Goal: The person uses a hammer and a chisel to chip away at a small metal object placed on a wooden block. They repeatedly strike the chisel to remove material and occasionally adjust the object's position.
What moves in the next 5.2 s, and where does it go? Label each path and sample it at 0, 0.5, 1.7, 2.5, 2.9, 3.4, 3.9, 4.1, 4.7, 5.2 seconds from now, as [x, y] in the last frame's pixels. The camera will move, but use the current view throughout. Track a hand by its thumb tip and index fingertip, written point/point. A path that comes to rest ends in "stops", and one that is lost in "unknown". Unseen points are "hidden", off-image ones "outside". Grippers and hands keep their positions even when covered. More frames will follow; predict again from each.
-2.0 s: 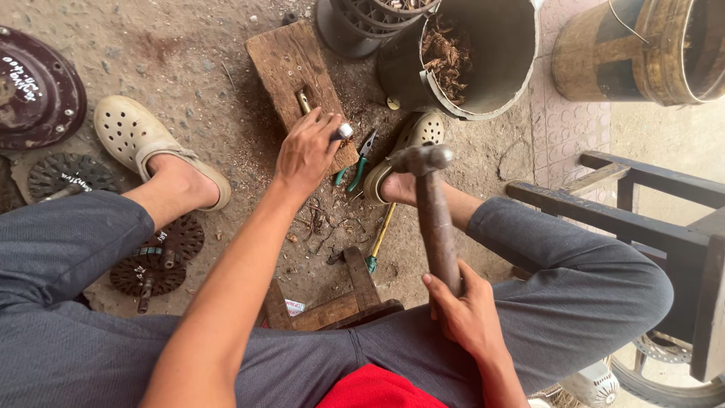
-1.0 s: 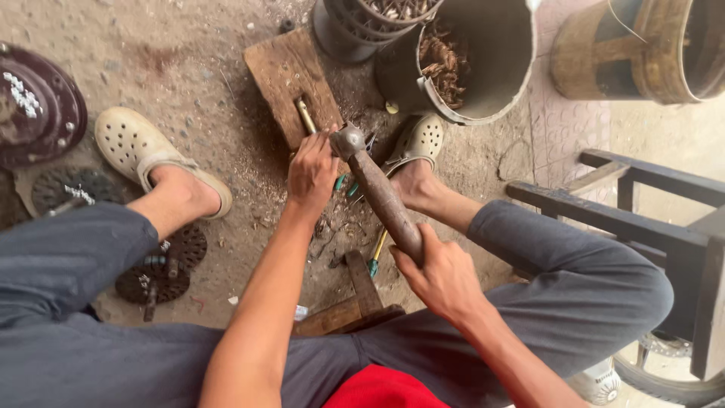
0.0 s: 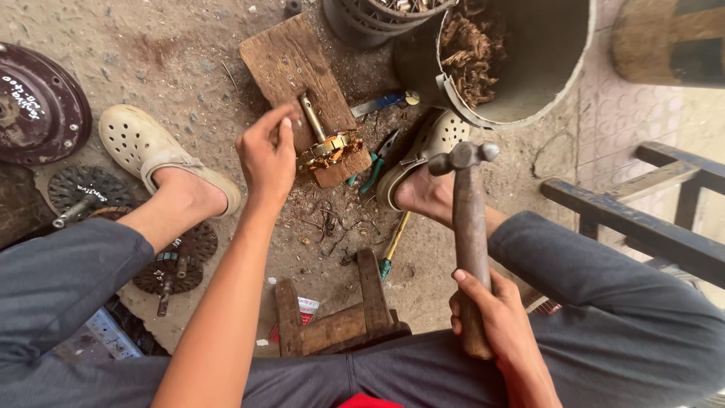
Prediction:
ball-peen hammer with wooden handle: [469, 232] [463, 217] [462, 226] [482, 247] [488, 252] [481, 251] [472, 248] [465, 245] [467, 238] [463, 235]
chisel with blue handle: [379, 103] [379, 103] [318, 170] [330, 157] [308, 152] [294, 162] [314, 157] [331, 145] [316, 152] [313, 161]
left hand: [284, 120]/[289, 105] [393, 144]/[389, 129] [330, 164]/[322, 160] [339, 150]/[332, 149] [314, 145]/[308, 147] [308, 158]/[298, 152] [327, 155]/[322, 153] [340, 143]/[326, 137] [326, 143]/[314, 146] [324, 161]/[313, 152]
right hand: [458, 274]/[457, 283] [462, 248]/[447, 258] [459, 265]/[447, 269] [475, 277]/[459, 281] [482, 284]/[464, 285] [476, 281]/[461, 282] [464, 275]/[452, 277] [458, 275]/[450, 277] [456, 270]/[454, 274] [452, 268]/[451, 273]

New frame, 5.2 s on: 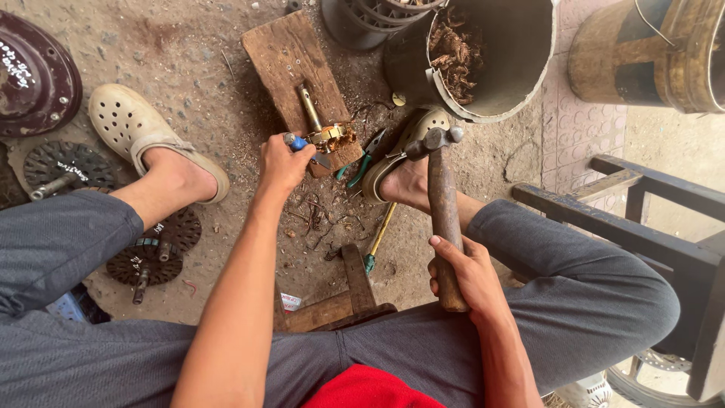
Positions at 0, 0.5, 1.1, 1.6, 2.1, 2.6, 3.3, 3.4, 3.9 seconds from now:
ball-peen hammer with wooden handle: [444, 209] [446, 212] [433, 219] [433, 225] [420, 218] [424, 221] [422, 213] [422, 213] [426, 204]
chisel with blue handle: [302, 147] [295, 140] [291, 136] [312, 143] [300, 126] [311, 115] [314, 118] [325, 120] [362, 104]
motor stator with copper windings and shaft: [325, 136] [325, 136] [325, 136] [325, 136] [325, 136] [325, 136] [325, 136] [325, 136] [312, 104]
left hand: [312, 149]/[302, 141] [301, 127]/[299, 129] [293, 139]/[291, 131] [301, 152]/[299, 146] [305, 140]/[299, 137] [319, 118]/[326, 111] [323, 119]/[322, 110] [335, 121]/[332, 113] [359, 113]/[356, 94]
right hand: [435, 239]/[434, 247] [436, 242]/[436, 249] [426, 251]/[429, 254] [427, 256]/[429, 258] [416, 257]/[426, 258] [418, 259]/[431, 262] [419, 258]/[436, 266] [419, 258]/[437, 267] [424, 252]/[439, 259]

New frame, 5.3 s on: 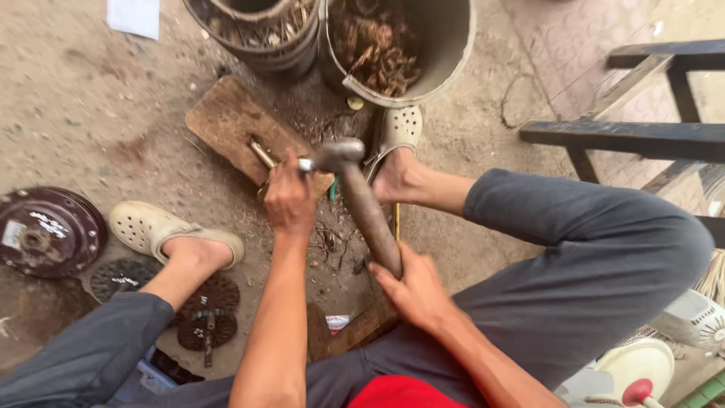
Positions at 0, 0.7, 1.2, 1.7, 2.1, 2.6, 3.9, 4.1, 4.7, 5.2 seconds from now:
ball-peen hammer with wooden handle: [367, 213] [367, 232] [483, 222] [432, 241] [373, 267] [374, 250] [335, 235] stops
chisel with blue handle: [304, 167] [311, 189] [254, 155] [191, 178] [238, 189] [239, 187] [330, 215] [325, 194] [303, 191] [300, 199]
motor stator with copper windings and shaft: [275, 173] [278, 196] [284, 185] [284, 185] [284, 185] [284, 185] [284, 185] [284, 185] [293, 182] [295, 186]
left hand: [307, 179]/[287, 151] [313, 189]/[291, 164] [263, 152]/[271, 164] [206, 168]/[216, 169] [256, 192]/[249, 181] [241, 180]/[240, 178] [330, 220]/[322, 210] [273, 203]/[259, 171] [275, 202]/[270, 173] [271, 206]/[270, 177]
right hand: [386, 258]/[401, 245] [379, 288]/[394, 278] [456, 290]/[456, 286] [425, 288]/[429, 289] [386, 316]/[402, 299] [390, 305]/[405, 291] [333, 222]/[328, 204] [332, 206]/[324, 187] [311, 204]/[304, 185] [319, 215]/[299, 193]

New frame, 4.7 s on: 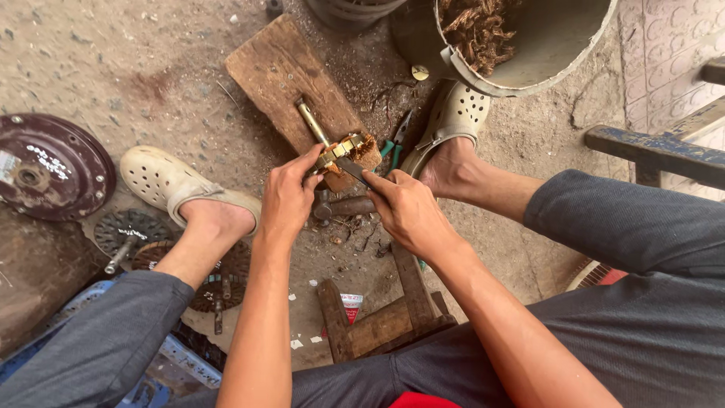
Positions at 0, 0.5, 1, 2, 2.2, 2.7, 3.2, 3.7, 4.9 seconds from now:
ball-peen hammer with wooden handle: [355, 206] [355, 206] [355, 206] [355, 206] [355, 206] [369, 211] [418, 232] [393, 238] [397, 262]
chisel with blue handle: [362, 177] [355, 184] [339, 181] [346, 172] [347, 171] [346, 173] [350, 159] [344, 173] [352, 169]
left hand: [318, 176]/[319, 142] [314, 181]/[319, 147] [319, 182]/[321, 148] [327, 171]/[336, 162] [332, 172]/[348, 137] [334, 175]/[350, 129] [339, 169]/[352, 134] [340, 170]/[349, 154] [349, 175]/[356, 140]
right hand: [370, 196]/[364, 170] [373, 206]/[355, 176] [366, 191]/[354, 184] [353, 203]/[347, 161] [403, 229]/[399, 205] [393, 216]/[394, 203] [431, 259]/[443, 272] [416, 294]/[426, 292] [432, 305]/[453, 288]

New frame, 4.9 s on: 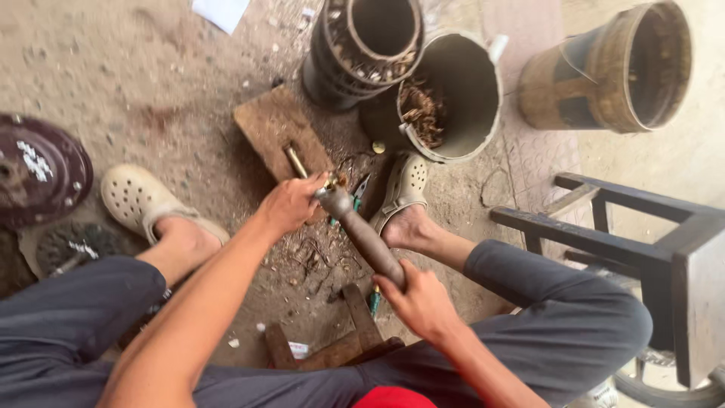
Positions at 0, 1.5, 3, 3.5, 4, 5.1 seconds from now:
ball-peen hammer with wooden handle: [367, 241] [416, 264] [399, 249] [374, 242] [396, 224] [366, 229]
chisel with blue handle: [321, 193] [309, 161] [316, 191] [324, 180] [332, 169] [238, 129]
motor stator with copper windings and shaft: [316, 184] [320, 167] [317, 170] [318, 172] [317, 153] [308, 170]
left hand: [318, 197]/[326, 170] [319, 175]/[313, 175] [321, 179]/[313, 155] [326, 186]/[314, 162] [330, 191]/[316, 158] [264, 123]/[267, 140]
right hand: [391, 285]/[406, 274] [418, 296]/[422, 316] [411, 289]/[423, 281] [387, 279]/[402, 274] [388, 277]/[404, 270] [368, 251]/[384, 257]

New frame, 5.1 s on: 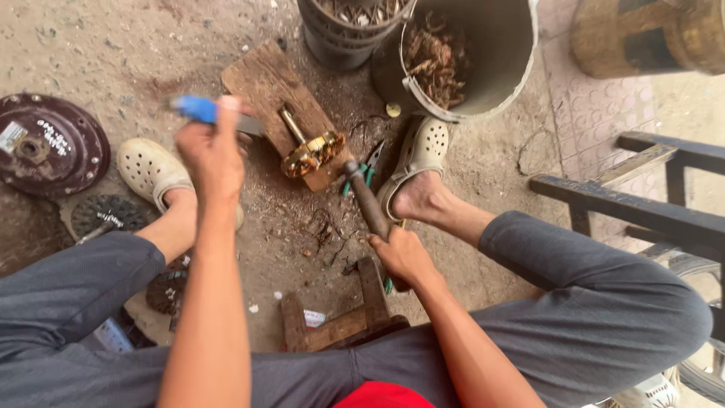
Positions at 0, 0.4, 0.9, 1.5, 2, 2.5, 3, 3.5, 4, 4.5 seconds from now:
ball-peen hammer with wooden handle: [373, 213] [348, 227] [348, 227] [348, 227] [348, 227] [348, 227] [359, 259] [415, 218] [373, 255] [407, 263]
chisel with blue handle: [217, 114] [366, 227] [351, 166] [338, 168] [322, 168] [321, 181] [319, 187] [325, 179] stops
motor stator with copper windings and shaft: [312, 154] [312, 154] [310, 158] [312, 165] [316, 162] [319, 163] [320, 163] [324, 160] [329, 166] [330, 164]
left hand: [242, 106]/[251, 124] [350, 232]/[344, 230] [302, 179]/[283, 141] [284, 175]/[296, 149] [287, 173]/[299, 147] [323, 173]/[320, 150] [326, 170]/[321, 154] [331, 180]/[324, 153] [327, 175]/[326, 154] [337, 176]/[328, 152]
right hand: [372, 236]/[392, 243] [361, 236]/[359, 214] [355, 174]/[348, 159] [346, 183]/[343, 168] [337, 193]/[336, 178] [312, 193]/[327, 156] [374, 275]/[392, 260] [394, 273]/[405, 249] [383, 314]/[400, 304] [389, 319]/[403, 302]

